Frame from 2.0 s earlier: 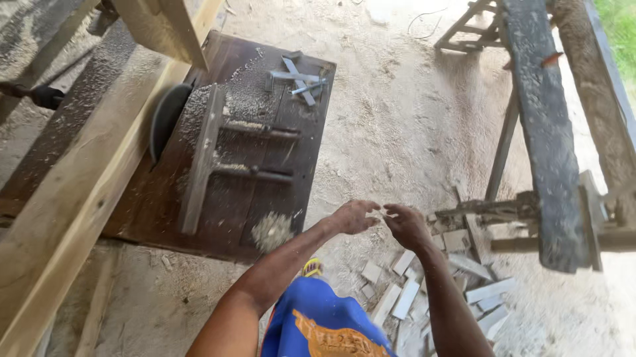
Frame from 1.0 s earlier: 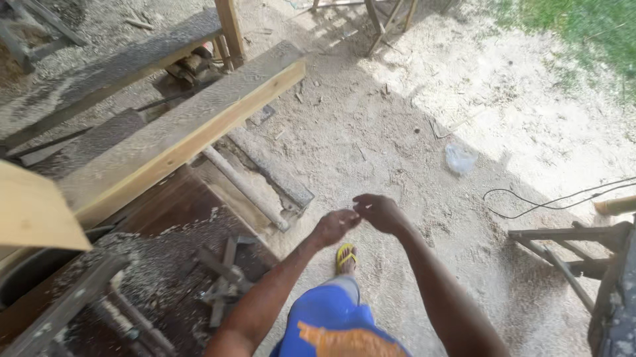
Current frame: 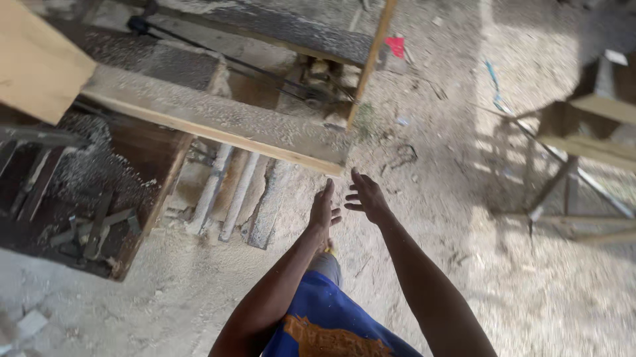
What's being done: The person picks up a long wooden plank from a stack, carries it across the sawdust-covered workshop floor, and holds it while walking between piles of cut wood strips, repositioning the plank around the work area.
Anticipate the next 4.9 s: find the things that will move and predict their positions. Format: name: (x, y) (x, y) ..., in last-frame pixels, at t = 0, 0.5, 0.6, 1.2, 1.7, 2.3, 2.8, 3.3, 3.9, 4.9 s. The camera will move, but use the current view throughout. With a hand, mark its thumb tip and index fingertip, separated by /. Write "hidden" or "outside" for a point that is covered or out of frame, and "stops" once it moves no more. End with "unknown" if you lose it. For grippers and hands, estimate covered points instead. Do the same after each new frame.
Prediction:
long wooden plank: (209, 117) (213, 122) (219, 124) (246, 135) (296, 147) (384, 190) (449, 208) (482, 222) (541, 251) (563, 260)
left hand: (329, 183)/(326, 190) (314, 151)/(307, 169) (309, 155)/(307, 161) (321, 160)/(319, 155) (395, 184)/(390, 178) (481, 243)/(472, 230) (535, 251)/(510, 246) (564, 259)/(547, 252) outside/(602, 275) outside/(615, 280)
right hand: (357, 169)/(353, 176) (336, 135)/(337, 145) (330, 138)/(329, 148) (333, 146)/(326, 156) (400, 168)/(389, 177) (482, 206)/(470, 227) (538, 226)/(527, 243) (570, 243)/(559, 258) (621, 267)/(613, 284) outside

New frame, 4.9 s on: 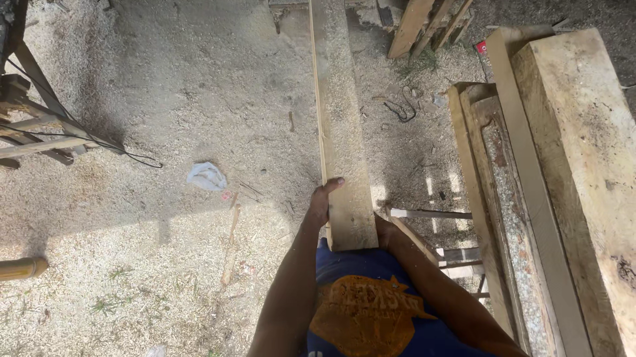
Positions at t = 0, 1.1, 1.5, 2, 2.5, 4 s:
long wooden plank: (341, 127) (342, 102) (341, 101) (342, 100) (339, 96) (336, 98)
left hand: (341, 182)/(343, 180) (348, 166)/(352, 169) (349, 164)/(350, 166) (348, 161)/(350, 163) (346, 155)/(348, 157) (342, 157)/(341, 162)
right hand: (354, 207)/(340, 218) (365, 185)/(348, 196) (369, 186)/(352, 195) (368, 185)/(352, 193) (363, 178)/(347, 185) unknown

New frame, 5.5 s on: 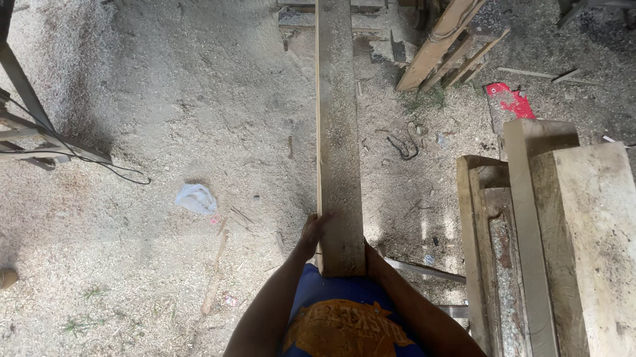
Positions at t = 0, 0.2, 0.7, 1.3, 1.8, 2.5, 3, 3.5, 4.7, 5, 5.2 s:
long wooden plank: (339, 139) (336, 138) (341, 132) (343, 134) (344, 134) (352, 143) (350, 142) (345, 123) (347, 113) (346, 114) (349, 126)
left hand: (330, 213)/(329, 218) (329, 223)/(333, 229) (334, 226)/(338, 229) (335, 226)/(337, 229) (337, 217)/(342, 219) (349, 233)/(346, 233) (345, 243)/(340, 244) (339, 218)/(336, 221) (341, 203)/(337, 209) (343, 205)/(341, 208) (347, 217)/(344, 218)
right hand: (358, 228)/(336, 235) (356, 227)/(335, 235) (357, 229)/(336, 236) (358, 231)/(340, 237) (356, 220)/(338, 229) (377, 235)/(358, 243) (374, 245)/(355, 254) (360, 223)/(344, 227) (362, 205)/(345, 213) (366, 210)/(348, 216) (372, 221)/(355, 226)

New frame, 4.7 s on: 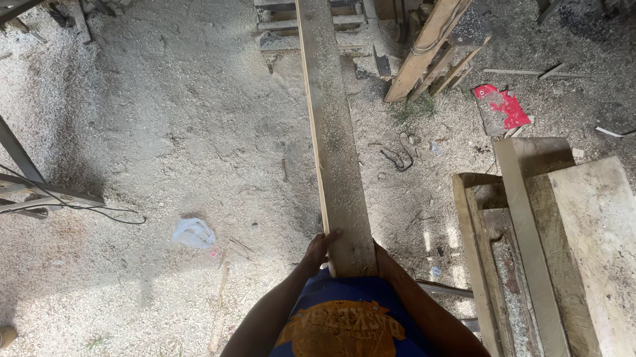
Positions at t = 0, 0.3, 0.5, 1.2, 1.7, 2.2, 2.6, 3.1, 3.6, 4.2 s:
long wooden plank: (335, 139) (334, 141) (338, 152) (336, 143) (336, 136) (335, 129) (337, 133) (340, 146) (338, 126) (335, 121)
left hand: (338, 232)/(335, 236) (340, 234)/(339, 235) (345, 247)/(343, 246) (341, 237)/(337, 239) (342, 226)/(339, 229) (341, 220)/(340, 222) (344, 222)/(343, 222) (346, 233)/(345, 234) (344, 215)/(344, 216) (341, 207)/(340, 211)
right hand: (360, 231)/(343, 239) (364, 235)/(347, 242) (372, 245)/(355, 251) (366, 239)/(351, 245) (363, 231)/(353, 234) (367, 222)/(351, 225) (370, 227)/(355, 233) (371, 238)/(358, 242) (367, 221)/(353, 226) (365, 212)/(351, 218)

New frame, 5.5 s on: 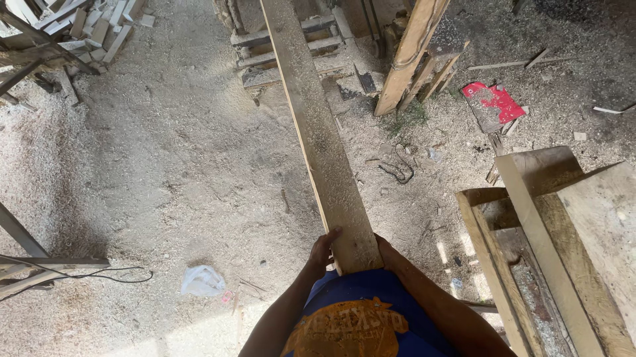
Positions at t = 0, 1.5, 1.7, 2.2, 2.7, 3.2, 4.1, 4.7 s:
long wooden plank: (318, 137) (312, 118) (311, 116) (307, 109) (305, 95) (307, 104) (304, 96) (302, 87)
left hand: (338, 230)/(341, 236) (329, 203)/(335, 211) (328, 201)/(334, 209) (324, 192)/(331, 202) (322, 181)/(326, 189) (323, 186)/(326, 195) (318, 176)/(322, 185) (316, 165)/(320, 174)
right hand: (362, 230)/(351, 233) (355, 203)/(341, 211) (354, 200)/(340, 209) (348, 191)/(335, 200) (347, 182)/(333, 192) (350, 189)/(335, 199) (346, 178)/(331, 188) (343, 166)/(327, 177)

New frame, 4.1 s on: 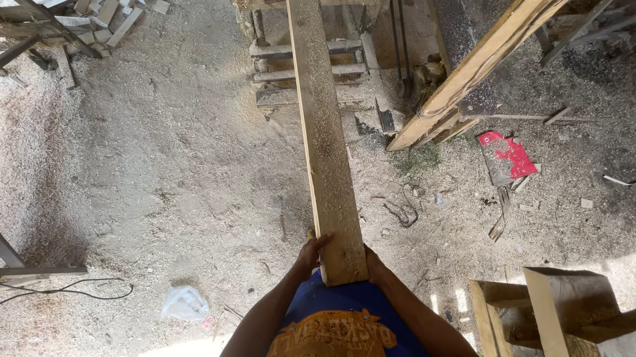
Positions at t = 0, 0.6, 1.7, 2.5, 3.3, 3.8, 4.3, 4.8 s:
long wooden plank: (325, 143) (324, 133) (322, 119) (320, 104) (318, 89) (317, 83) (315, 75) (313, 66)
left hand: (329, 235)/(329, 238) (328, 224)/(330, 227) (326, 207)/(329, 216) (324, 190)/(327, 200) (320, 176)/(323, 186) (319, 168)/(321, 179) (317, 157)/(320, 168) (315, 145)/(319, 156)
right hand: (356, 237)/(338, 243) (355, 224)/(336, 230) (351, 209)/(334, 216) (349, 193)/(332, 201) (344, 179)/(328, 187) (343, 171)/(325, 179) (341, 160)/(324, 169) (338, 148)/(321, 158)

